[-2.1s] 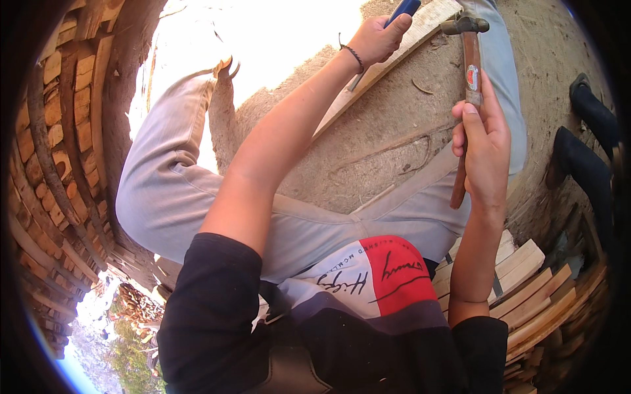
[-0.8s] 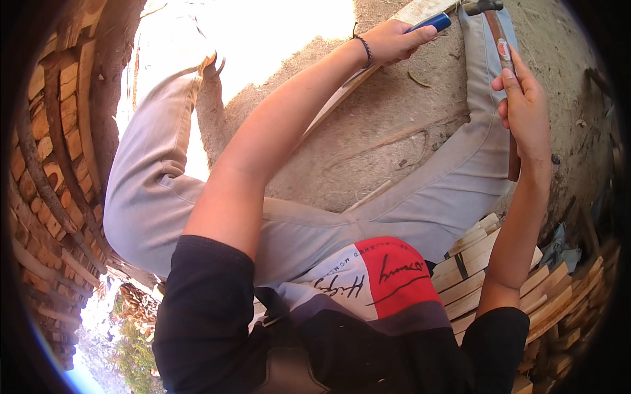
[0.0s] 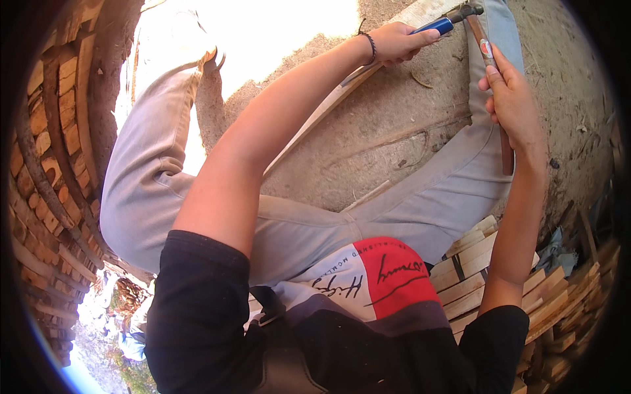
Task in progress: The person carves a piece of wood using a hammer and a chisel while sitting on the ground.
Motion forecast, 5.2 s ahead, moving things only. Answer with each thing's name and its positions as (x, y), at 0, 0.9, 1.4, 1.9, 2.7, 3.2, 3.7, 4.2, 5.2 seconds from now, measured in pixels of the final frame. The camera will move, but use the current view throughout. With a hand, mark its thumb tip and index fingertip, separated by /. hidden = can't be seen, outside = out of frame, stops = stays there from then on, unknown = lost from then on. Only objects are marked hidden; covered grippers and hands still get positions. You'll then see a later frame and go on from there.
wooden-handled ball-peen hammer: (490, 63) (487, 49) (493, 42) (523, 42) (516, 59) (469, 73) (487, 93) (499, 133) (276, 216)
blue-handled chisel: (406, 39) (400, 35) (399, 34) (402, 35) (372, 27) (267, 94) (278, 85) (282, 111) (304, 114)
left hand: (439, 36)/(409, 53) (435, 30)/(407, 49) (433, 30)/(407, 49) (433, 31)/(408, 50) outside/(404, 22) (230, 90)/(254, 89) (263, 73)/(269, 72) (281, 98)/(273, 102) (310, 101)/(299, 112)
right hand: (497, 64)/(494, 43) (496, 48)/(492, 32) (491, 42)/(486, 24) (504, 46)/(498, 29) (510, 62)/(501, 38) (468, 84)/(466, 55) (484, 107)/(487, 70) (492, 150)/(501, 108) (328, 220)/(279, 210)

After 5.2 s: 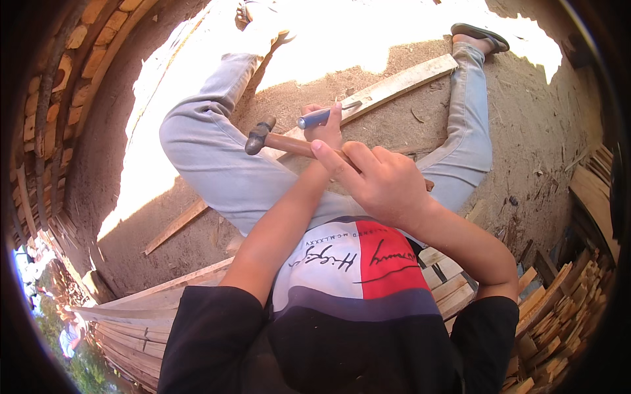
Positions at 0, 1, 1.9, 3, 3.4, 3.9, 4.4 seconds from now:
wooden-handled ball-peen hammer: (315, 151) (331, 159) (302, 172) (340, 170) (390, 145) (270, 154) (288, 134)
blue-handled chisel: (327, 114) (325, 114) (324, 114) (311, 115) (309, 108) (313, 113) (317, 112)
left hand: (337, 105)/(323, 113) (332, 103)/(317, 110) (331, 102)/(317, 108) (303, 104)/(306, 111) (301, 99)/(301, 104) (308, 105)/(302, 109) (314, 110)/(312, 110)
right hand: (356, 166)/(327, 139) (347, 176)/(323, 149) (331, 180)/(308, 150) (368, 200)/(349, 170) (400, 174)/(397, 144) (278, 164)/(277, 150) (298, 150)/(291, 134)

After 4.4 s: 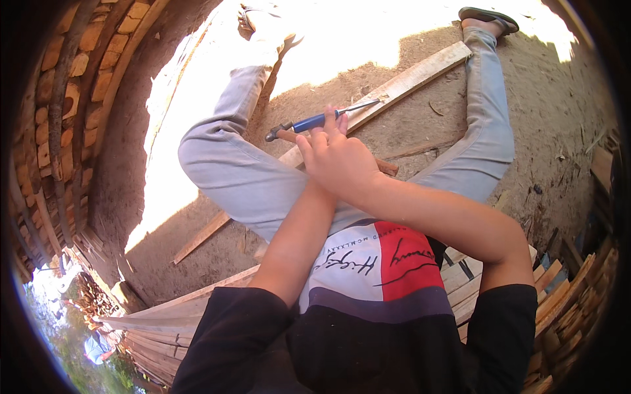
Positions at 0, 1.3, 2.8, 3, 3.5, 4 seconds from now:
wooden-handled ball-peen hammer: (306, 142) (362, 148) (450, 97) (450, 97) (428, 96) (423, 81)
blue-handled chisel: (333, 115) (313, 95) (345, 124) (339, 123) (335, 119) (351, 38)
left hand: (330, 113)/(328, 113) (303, 88)/(304, 94) (364, 127)/(346, 113) (362, 126)/(343, 112) (353, 123)/(336, 111) (377, 15)/(363, 34)
right hand: (317, 157)/(309, 141) (384, 165)/(374, 138) (382, 127)/(384, 104) (380, 128)/(382, 107) (420, 117)/(431, 104) (416, 92)/(414, 96)

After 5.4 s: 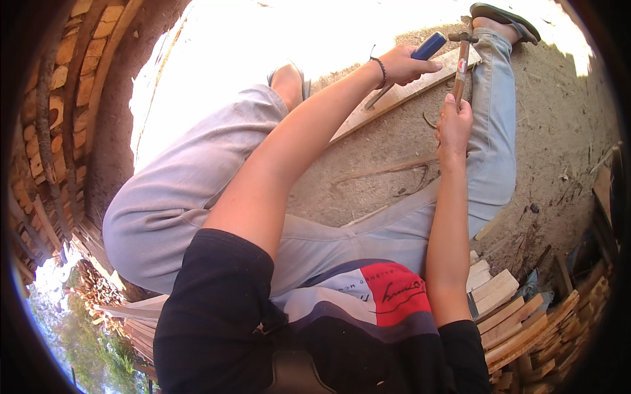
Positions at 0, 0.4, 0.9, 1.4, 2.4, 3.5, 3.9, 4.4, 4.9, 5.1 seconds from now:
wooden-handled ball-peen hammer: (460, 77) (495, 96) (487, 77) (510, 111) (486, 106) (493, 86) (491, 84) (485, 90) (499, 85) (483, 92)
blue-handled chisel: (406, 67) (421, 81) (414, 74) (420, 82) (417, 83) (404, 66) (410, 71) (411, 71) (414, 74) (414, 76)
left hand: (441, 72)/(423, 72) (451, 93)/(436, 88) (446, 89)/(434, 82) (446, 98)/(435, 92) (442, 97)/(429, 93) (438, 70)/(416, 67) (445, 78)/(424, 75) (446, 79)/(425, 78) (446, 84)/(429, 82) (446, 85)/(429, 83)
right hand: (449, 97)/(446, 103) (487, 120)/(479, 122) (492, 113)/(481, 111) (498, 140)/(488, 136) (497, 134)/(489, 134) (489, 119)/(478, 117) (490, 120)/(479, 116) (484, 124)/(474, 121) (495, 118)/(485, 115) (496, 122)/(484, 121)

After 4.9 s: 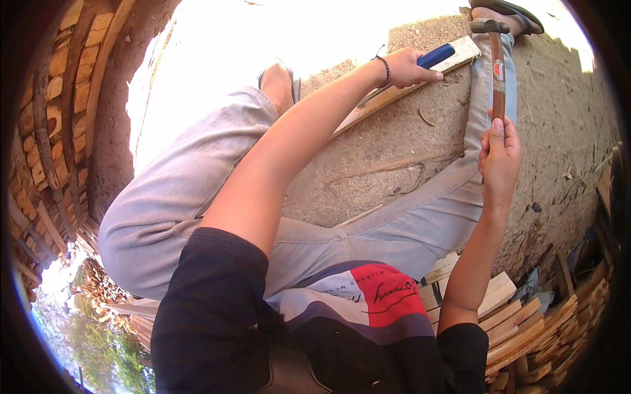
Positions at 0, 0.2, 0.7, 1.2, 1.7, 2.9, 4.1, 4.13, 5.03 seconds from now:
wooden-handled ball-peen hammer: (499, 82) (482, 89) (483, 87) (478, 80) (478, 82) (473, 86) (351, 101) (343, 116) (333, 109)
blue-handled chisel: (409, 69) (409, 71) (409, 75) (403, 70) (399, 69) (291, 101) (325, 98) stops
left hand: (443, 80)/(425, 77) (443, 81)/(425, 78) (437, 87)/(423, 82) (433, 83)/(415, 81) (431, 81)/(412, 79) (274, 85)/(284, 89) (339, 90)/(321, 88) stops
right hand: (495, 118)/(484, 114) (495, 122)/(483, 119) (498, 115)/(490, 116) (493, 107)/(485, 109) (487, 107)/(478, 109) (465, 119)/(458, 125) (393, 179)/(394, 151) (384, 183)/(384, 156) (379, 182)/(373, 149)

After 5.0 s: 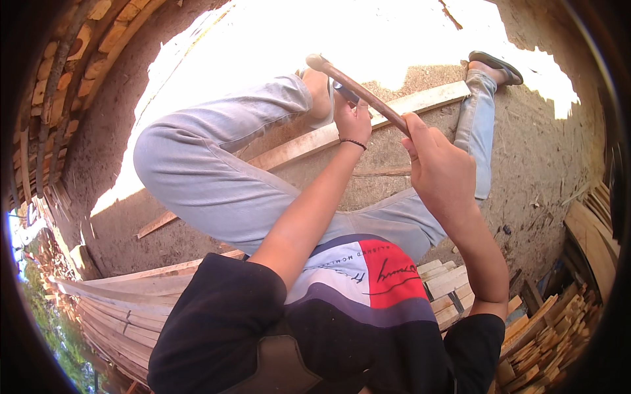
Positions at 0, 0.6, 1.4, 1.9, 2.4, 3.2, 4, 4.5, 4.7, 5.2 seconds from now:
wooden-handled ball-peen hammer: (371, 100) (437, 121) (440, 114) (440, 114) (434, 105) (429, 110) (476, 115) (482, 117) (481, 116) (489, 116)
blue-handled chisel: (352, 100) (325, 104) (329, 73) (342, 65) (391, 74) (411, 85) (425, 99) (423, 98) stops
left hand: (365, 96)/(353, 93) (320, 93)/(319, 98) (339, 57)/(333, 58) (354, 46)/(352, 58) (395, 43)/(398, 74) (427, 64)/(416, 91) (443, 88)/(420, 106) (440, 88)/(416, 107) (441, 90)/(418, 108) (439, 95)/(417, 112)
right hand: (410, 142)/(410, 118) (445, 159)/(445, 147) (378, 120)/(371, 110) (460, 102)/(474, 91) (430, 115)/(427, 130) (429, 124)/(425, 125) (486, 138)/(480, 128) stops

